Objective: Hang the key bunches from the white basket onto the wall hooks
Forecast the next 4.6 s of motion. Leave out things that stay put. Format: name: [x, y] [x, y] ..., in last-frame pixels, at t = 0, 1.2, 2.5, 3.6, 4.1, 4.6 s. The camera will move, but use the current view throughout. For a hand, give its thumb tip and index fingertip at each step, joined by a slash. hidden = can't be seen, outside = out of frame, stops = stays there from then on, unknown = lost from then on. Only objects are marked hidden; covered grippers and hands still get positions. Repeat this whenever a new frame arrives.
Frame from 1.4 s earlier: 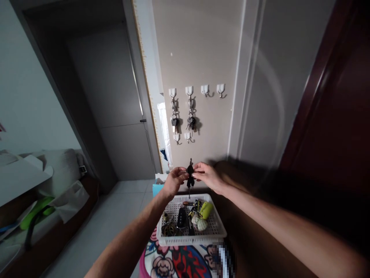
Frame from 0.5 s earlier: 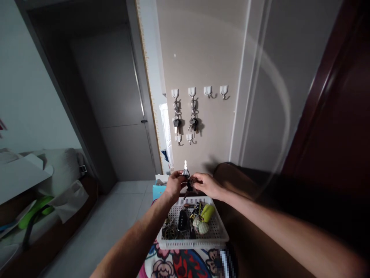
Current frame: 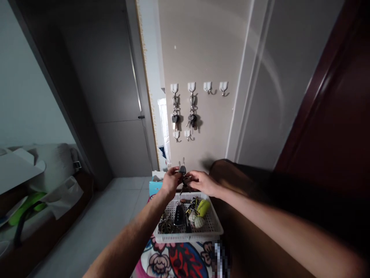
small bunch of black keys: [184, 177] [191, 178] [187, 183] [183, 183] [190, 180] [202, 137]
left hand: [182, 175]/[180, 169] [187, 185]/[186, 183] [185, 189]/[186, 182] [181, 180]/[182, 180] [188, 174]/[188, 176] [189, 163]/[192, 159]
right hand: [189, 186]/[184, 181] [191, 176]/[190, 176] [187, 182]/[187, 181] [188, 183]/[185, 181] [192, 171]/[192, 175] [204, 130]/[203, 133]

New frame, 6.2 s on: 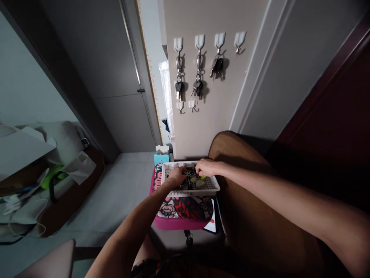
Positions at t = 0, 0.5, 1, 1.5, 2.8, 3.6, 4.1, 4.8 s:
brass key bunch with large ring: hidden hidden hidden [177, 180] [199, 145] [232, 72] [232, 76] [232, 76]
left hand: [185, 177]/[187, 173] [175, 189]/[178, 187] [174, 184]/[175, 181] [178, 176]/[179, 176] [196, 131]/[196, 132] [206, 117]/[209, 113] [190, 148]/[190, 145] [191, 184]/[188, 171]
right hand: [202, 174]/[198, 177] [197, 175]/[195, 177] [197, 177]/[195, 177] [195, 175]/[193, 174] [199, 128]/[198, 131] [242, 47]/[240, 48] [216, 105]/[211, 101] [202, 176]/[196, 175]

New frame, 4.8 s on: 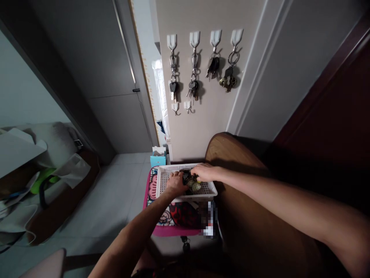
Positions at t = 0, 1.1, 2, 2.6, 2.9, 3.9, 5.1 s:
key bunch with lime-green tag and pale charm: [194, 183] [189, 172] [188, 166] [186, 167] [186, 171] [187, 145] [190, 125]
left hand: [188, 188]/[184, 174] [174, 167]/[176, 164] [187, 161]/[189, 163] [185, 161]/[187, 157] [188, 158]/[190, 153] [185, 135]/[186, 136] [186, 128]/[191, 119]
right hand: [198, 180]/[193, 178] [198, 166]/[197, 168] [194, 147]/[193, 152] [196, 157]/[190, 154] [189, 161]/[187, 162] [192, 134]/[191, 138] [190, 110]/[189, 112]

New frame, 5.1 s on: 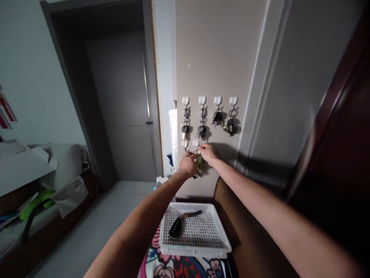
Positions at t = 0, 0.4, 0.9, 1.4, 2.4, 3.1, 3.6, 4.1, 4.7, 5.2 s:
key bunch with metal clasp and black-headed silver key: [185, 126] [185, 126] [185, 126] [185, 126] [185, 126] [185, 126] [185, 126] [185, 126] [183, 104] [188, 179]
key bunch with metal clasp and several dark keys: [202, 127] [202, 127] [202, 127] [202, 127] [202, 127] [202, 127] [202, 127] [202, 127] [207, 107] hidden
black car key fob with strap: [176, 227] [176, 227] [179, 215] [182, 204] [184, 163] stops
left hand: [195, 165]/[199, 156] [185, 178]/[188, 170] [182, 232]/[181, 215] [184, 214]/[183, 197] [185, 168]/[182, 156] [181, 175]/[182, 164] unknown
right hand: [199, 148]/[198, 150] [202, 154]/[200, 152] [191, 209]/[188, 208] [196, 207]/[187, 202] [185, 153]/[184, 153] [192, 150]/[188, 151] [210, 215]/[204, 214] [199, 151]/[199, 147] [207, 105]/[207, 104] unknown

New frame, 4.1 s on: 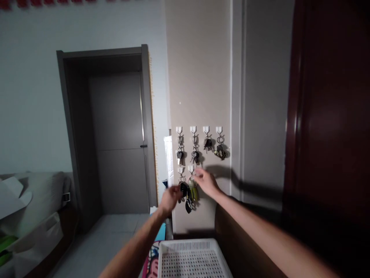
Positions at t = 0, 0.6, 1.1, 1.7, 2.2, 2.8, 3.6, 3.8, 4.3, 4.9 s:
key bunch with metal clasp and black-headed silver key: [180, 152] [176, 135] [186, 210] [188, 241] outside outside hidden hidden hidden hidden
key bunch with metal clasp and several dark keys: [195, 153] [197, 137] hidden hidden [206, 272] [206, 272] hidden hidden hidden hidden
small bunch of black keys: [208, 144] [208, 144] [208, 144] [206, 138] [189, 201] hidden hidden hidden hidden hidden
brass key bunch with large ring: [220, 151] [220, 151] [220, 151] [220, 151] [220, 151] [218, 150] [201, 209] [201, 249] hidden hidden
key bunch with lime-green tag and pale charm: [193, 192] [193, 192] [193, 192] [193, 192] [193, 192] [193, 192] [189, 170] [187, 224] outside outside
black car key fob with strap: [183, 189] [183, 189] [183, 189] [183, 189] [180, 186] [185, 240] [180, 258] stops
left hand: [182, 198]/[181, 193] [177, 138]/[179, 140] [183, 217]/[187, 219] [181, 192]/[179, 187] [181, 185]/[180, 185] [187, 227]/[189, 222] [186, 170]/[186, 169] [189, 215]/[188, 213] [181, 269]/[183, 266] [186, 270]/[187, 263]
right hand: [194, 178]/[193, 173] [197, 134]/[197, 133] unknown

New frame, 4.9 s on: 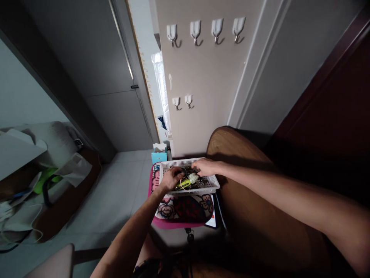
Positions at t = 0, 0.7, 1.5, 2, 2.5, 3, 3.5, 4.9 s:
brass key bunch with large ring: hidden hidden hidden hidden hidden [182, 163] [186, 161] [189, 138]
left hand: [182, 175]/[183, 172] [179, 177]/[183, 176] [175, 177]/[179, 173] [176, 179]/[179, 176] [179, 180]/[182, 178] [175, 165]/[176, 158] [186, 160]/[187, 156] [184, 139]/[184, 134]
right hand: [199, 175]/[194, 172] [195, 174]/[192, 172] [190, 165]/[193, 165] [194, 170]/[193, 171] [193, 173]/[191, 170] [186, 154]/[186, 157] [186, 150]/[187, 152] [189, 126]/[190, 129]

